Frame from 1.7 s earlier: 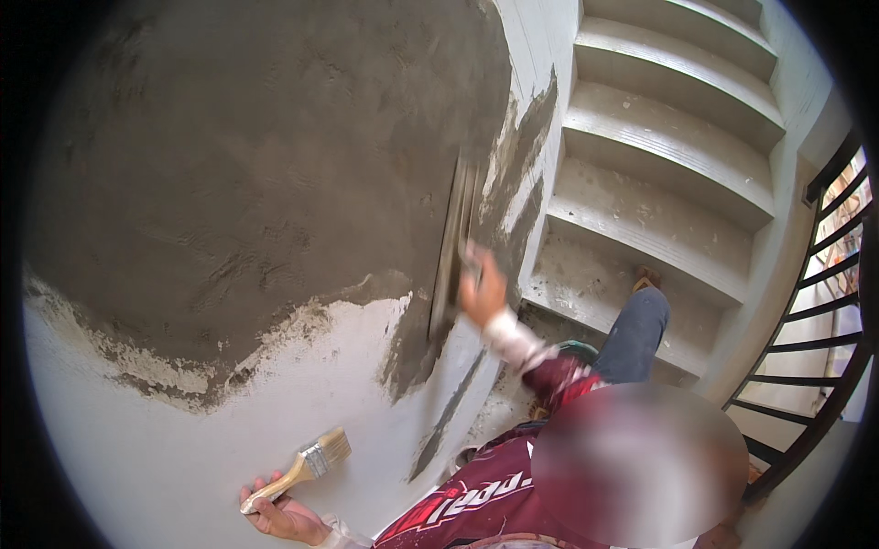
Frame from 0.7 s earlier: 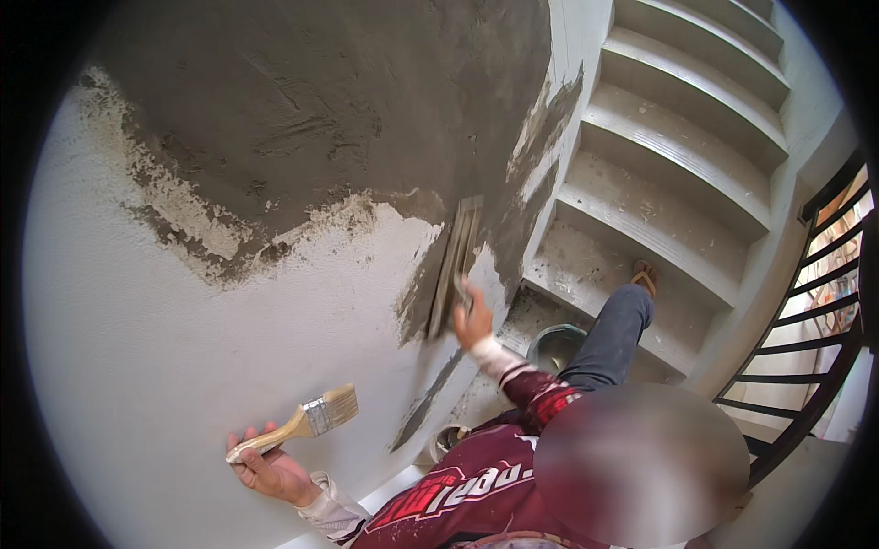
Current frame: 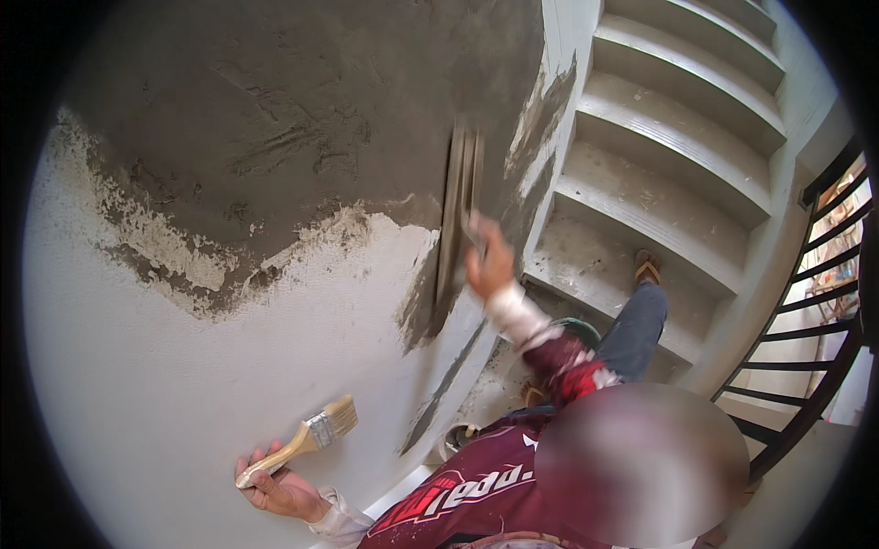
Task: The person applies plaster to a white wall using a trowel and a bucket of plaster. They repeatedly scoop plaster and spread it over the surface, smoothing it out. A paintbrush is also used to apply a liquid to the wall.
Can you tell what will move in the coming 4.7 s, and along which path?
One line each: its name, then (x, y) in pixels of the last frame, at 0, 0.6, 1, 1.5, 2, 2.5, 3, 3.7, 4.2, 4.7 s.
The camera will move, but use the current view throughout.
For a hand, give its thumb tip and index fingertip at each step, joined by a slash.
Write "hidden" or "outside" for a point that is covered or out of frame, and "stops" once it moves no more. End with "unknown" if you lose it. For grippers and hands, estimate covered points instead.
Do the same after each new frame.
metal plastering trowel: (460, 220) (455, 120) (457, 240) (468, 82) (496, 146) (468, 250) (490, 236) (472, 277) (510, 321) (506, 191)
wooden-handled paintbrush: (305, 439) (307, 433) (308, 426) (307, 434) (300, 441) (298, 441) (293, 438) (311, 431) (511, 218) (369, 348)
left hand: (248, 475)/(239, 455) (250, 469)/(243, 450) (250, 466)/(245, 446) (248, 478)/(242, 458) (245, 477)/(235, 458) (241, 480)/(232, 460) (238, 477)/(227, 457) (251, 456)/(242, 438) (496, 210)/(486, 203) (311, 357)/(298, 341)
right hand: (476, 238)/(477, 210) (480, 155)/(484, 120) (472, 260)/(469, 237) (491, 119)/(489, 95) (508, 176)/(512, 153) (482, 258)/(485, 238) (496, 243)/(500, 227) (480, 290)/(486, 275) (513, 328)/(516, 321) (504, 221)/(506, 207)

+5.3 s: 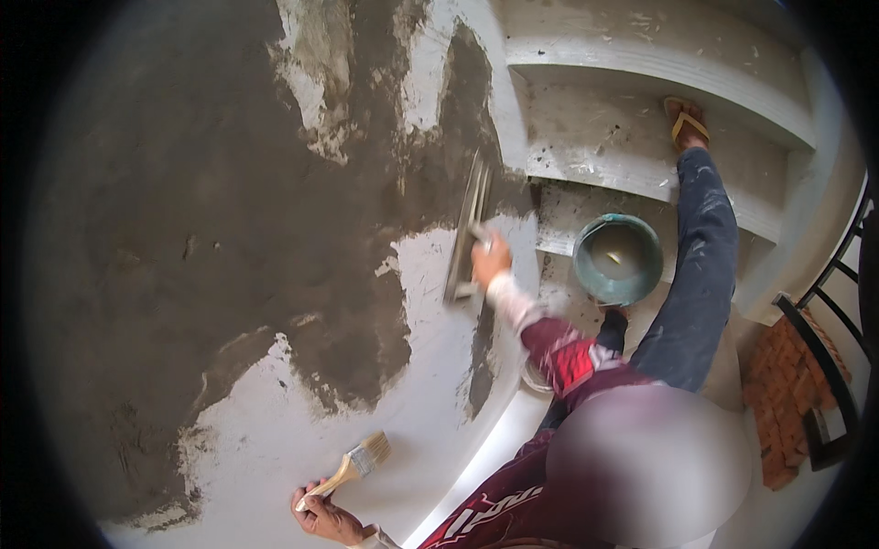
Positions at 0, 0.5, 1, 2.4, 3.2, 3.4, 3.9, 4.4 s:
metal plastering trowel: (468, 229) (433, 172) (350, 152) hidden (335, 251) (345, 235) hidden hidden
wooden-handled paintbrush: (347, 469) (350, 463) (350, 460) (353, 463) hidden hidden outside (370, 501)
left hand: (300, 497)/(293, 484) (301, 493)/(295, 480) (307, 485)/(306, 471) (327, 476)/(324, 466) unknown
right hand: (474, 237)/(473, 222) (454, 206)/(451, 185) (398, 199)/(383, 164) unknown

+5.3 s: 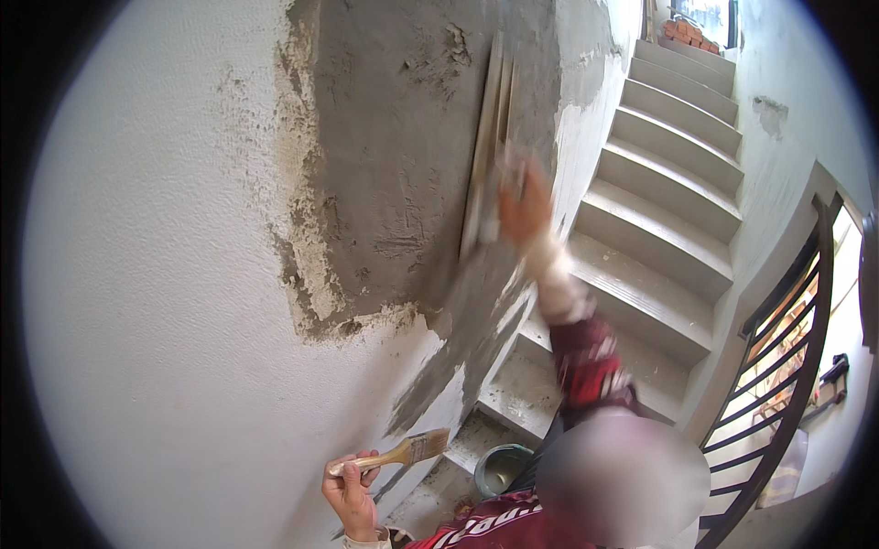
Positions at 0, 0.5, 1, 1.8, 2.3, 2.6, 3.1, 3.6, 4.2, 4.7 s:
metal plastering trowel: (489, 148) (508, 107) (464, 276) (446, 102) (474, 250) (485, 117) (459, 342) (461, 312) (457, 302) (474, 263)
wooden-handled paintbrush: (398, 453) (365, 347) (343, 109) (380, 452) (364, 458) (383, 459) (488, 123) (523, 98) (375, 453) (422, 454)
left hand: (346, 463)/(352, 459) (246, 416)/(241, 377) (255, 56)/(235, 63) (335, 459)/(330, 448) (326, 466)/(321, 457) (337, 467)/(332, 456) (510, 41)/(479, 53) (554, 25)/(518, 19) (307, 468)/(307, 452) (373, 475)/(380, 465)
right hand: (510, 181)/(517, 155) (525, 111)/(533, 91) (471, 319)/(473, 295) (468, 122)/(474, 88) (485, 266)/(492, 240) (507, 119)/(515, 96) (465, 367)/(469, 347) (469, 343)/(473, 320) (471, 336)/(469, 313) (483, 299)/(484, 273)

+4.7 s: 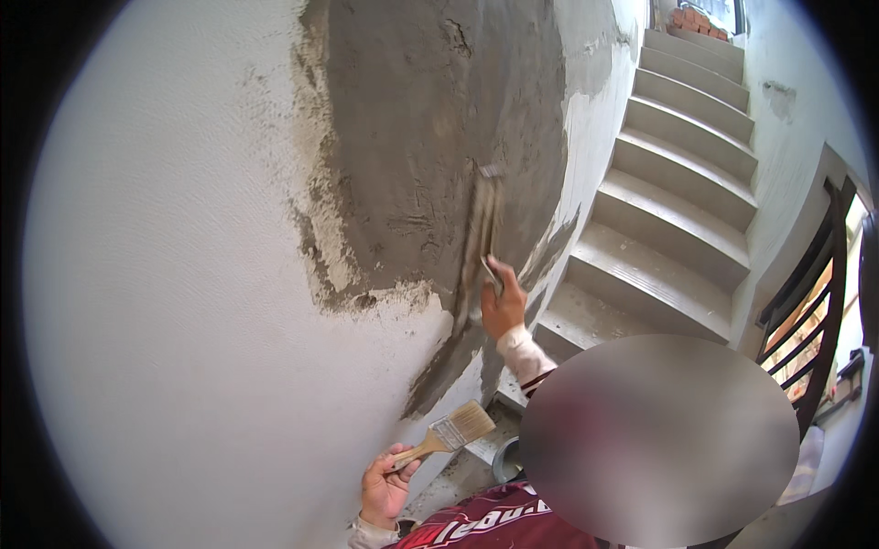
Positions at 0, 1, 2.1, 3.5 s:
metal plastering trowel: (481, 250) (492, 226) (480, 255) (442, 384)
wooden-handled paintbrush: (434, 439) (280, 437) (155, 458) (168, 459)
left hand: (386, 460)/(393, 451) (310, 474)/(291, 441) (196, 472)/(187, 457) (208, 472)/(205, 459)
right hand: (490, 285)/(491, 259) (504, 245)/(508, 221) (486, 286)/(490, 266) (443, 406)/(450, 386)

